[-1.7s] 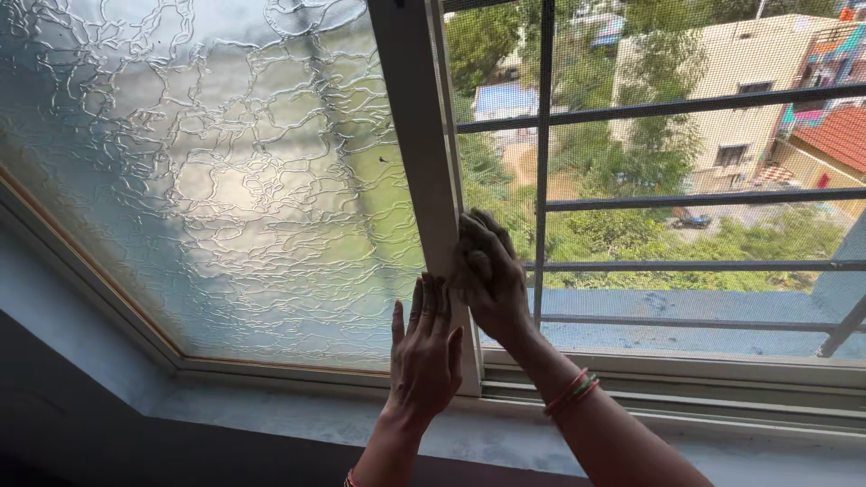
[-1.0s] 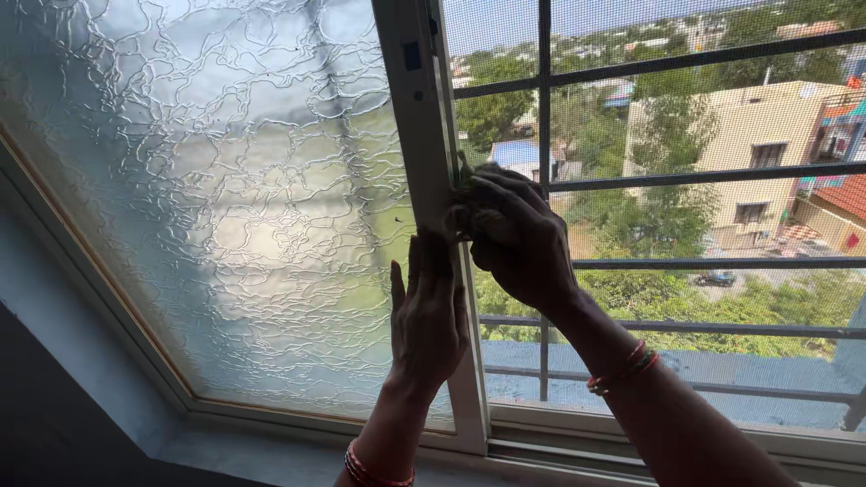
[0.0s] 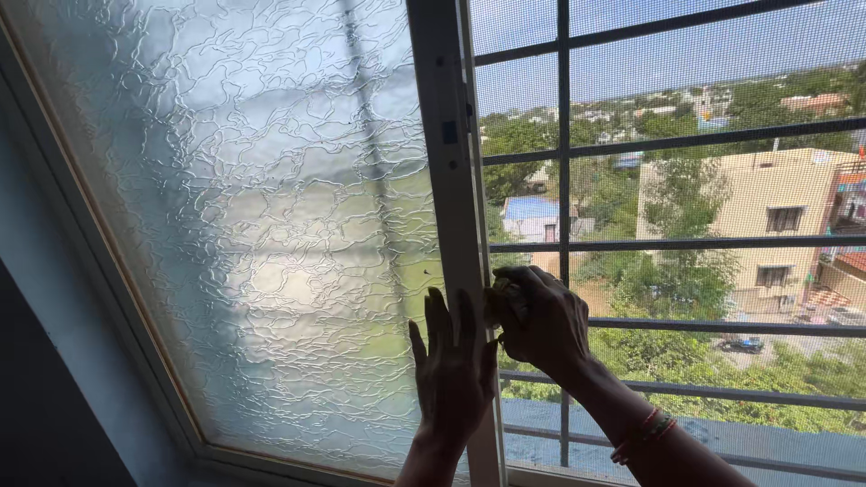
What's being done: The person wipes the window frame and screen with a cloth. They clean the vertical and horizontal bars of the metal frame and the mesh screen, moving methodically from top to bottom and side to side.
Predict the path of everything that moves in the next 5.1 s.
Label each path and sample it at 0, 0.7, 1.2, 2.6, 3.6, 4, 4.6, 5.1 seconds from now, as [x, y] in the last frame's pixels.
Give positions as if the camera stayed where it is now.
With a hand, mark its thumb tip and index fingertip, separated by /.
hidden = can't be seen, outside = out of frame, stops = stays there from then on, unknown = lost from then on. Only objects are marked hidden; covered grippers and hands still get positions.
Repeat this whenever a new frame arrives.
crumpled cleaning cloth: [503, 299] [496, 256] [539, 249] [575, 83] [616, 152] outside [666, 216] outside
sliding frosted glass window panel: [277, 210] [273, 192] [345, 195] [401, 169] [403, 167] [425, 163] stops
left hand: [493, 343]/[464, 295] [500, 345]/[465, 297] [501, 333]/[496, 281] [570, 287]/[531, 237] [541, 200]/[516, 138] [540, 201]/[520, 139] [555, 205]/[550, 140] [555, 210]/[548, 146]
right hand: [491, 296]/[502, 272] [469, 256]/[488, 229] [508, 287]/[492, 248] [550, 126]/[525, 84] [583, 191]/[585, 122] [678, 35]/outside [652, 246]/[632, 197] [722, 10]/outside

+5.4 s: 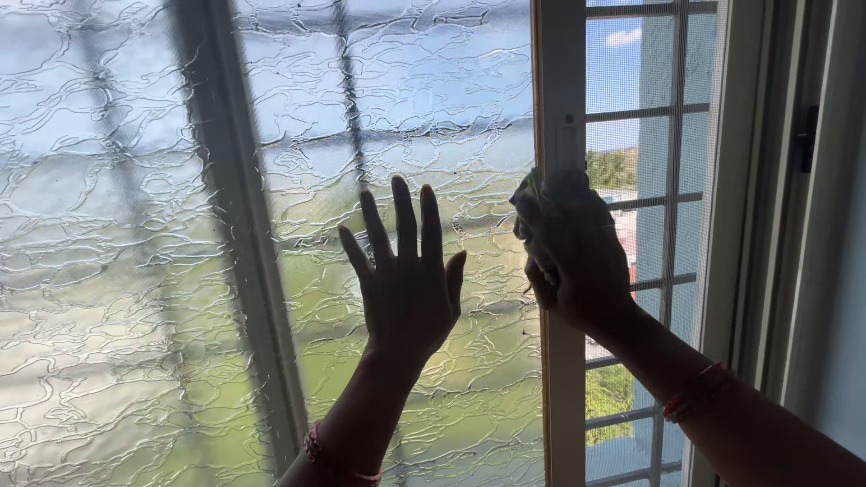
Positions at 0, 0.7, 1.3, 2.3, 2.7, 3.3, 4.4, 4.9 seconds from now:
crumpled cleaning cloth: [545, 216] [531, 31] [477, 295] [264, 197] [427, 119] [222, 207] [293, 294] [137, 184]
sliding frosted glass window panel: [271, 243] [271, 243] [241, 224] [196, 251] [194, 267] stops
left hand: [465, 253]/[426, 189] [466, 215]/[436, 145] [320, 208]/[272, 124] [157, 227]/[122, 160] [149, 230]/[107, 163] [141, 233]/[106, 169] [108, 230]/[70, 167] [104, 246]/[61, 182]
right hand: [539, 250]/[522, 200] [499, 64]/outside [437, 320]/[411, 285] [260, 228]/[222, 183] [406, 126]/[415, 77] [224, 237]/[184, 195] [277, 321]/[253, 282] [139, 201]/[95, 136]

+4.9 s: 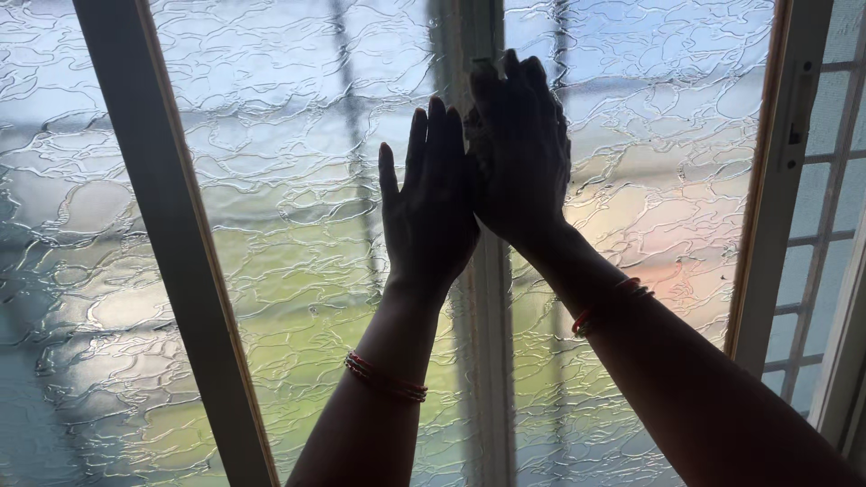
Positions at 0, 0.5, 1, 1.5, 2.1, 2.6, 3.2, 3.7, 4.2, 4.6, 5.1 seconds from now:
crumpled cleaning cloth: [511, 115] [662, 75] [326, 30] [330, 90] [500, 45] outside [184, 220] [130, 117] [255, 250] [286, 93] [436, 326]
left hand: [457, 174]/[450, 113] [267, 184]/[190, 95] [220, 176]/[158, 101] [220, 182]/[165, 103] [199, 159]/[68, 78] [227, 203]/[50, 88] [180, 216]/outside [194, 210]/[41, 88] [201, 176]/[116, 94] [195, 170]/[131, 97] [389, 194]/[368, 132]
right hand: [495, 133]/[499, 69] [630, 84]/[628, 81] [305, 48]/outside [325, 121]/[280, 61] [471, 67]/outside outside [174, 254]/[113, 191] [113, 160]/[70, 70] [253, 279]/[213, 241] [295, 129]/[237, 63] [407, 362]/[382, 326]

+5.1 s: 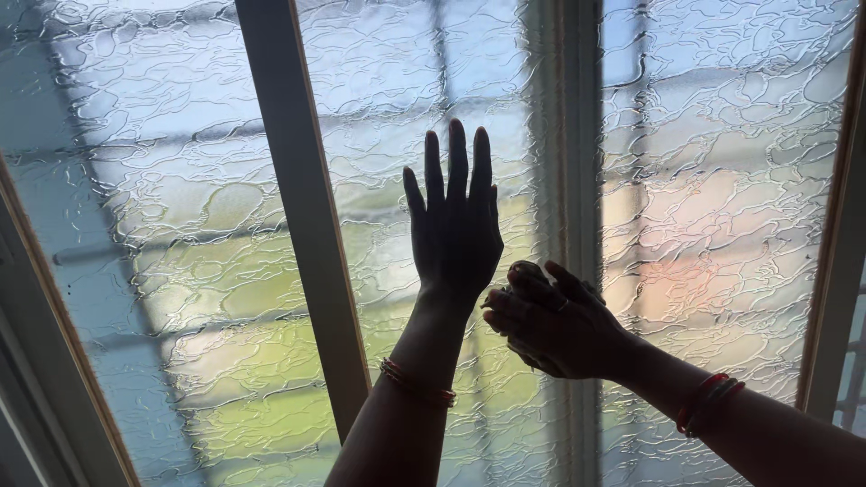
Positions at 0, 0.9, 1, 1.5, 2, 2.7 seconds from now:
crumpled cleaning cloth: [534, 308] [617, 271] [625, 300] [750, 28] [739, 218] [830, 52]
left hand: [489, 187]/[476, 129] [505, 186]/[491, 130] [507, 186]/[491, 129] [535, 182]/[522, 123] [715, 152]/[702, 90] [736, 168]/[739, 113]
right hand: [505, 343]/[486, 310] [592, 295]/[575, 264] [598, 327]/[576, 302] [715, 55]/[715, 11] [709, 243]/[712, 202] [797, 68]/[808, 22]

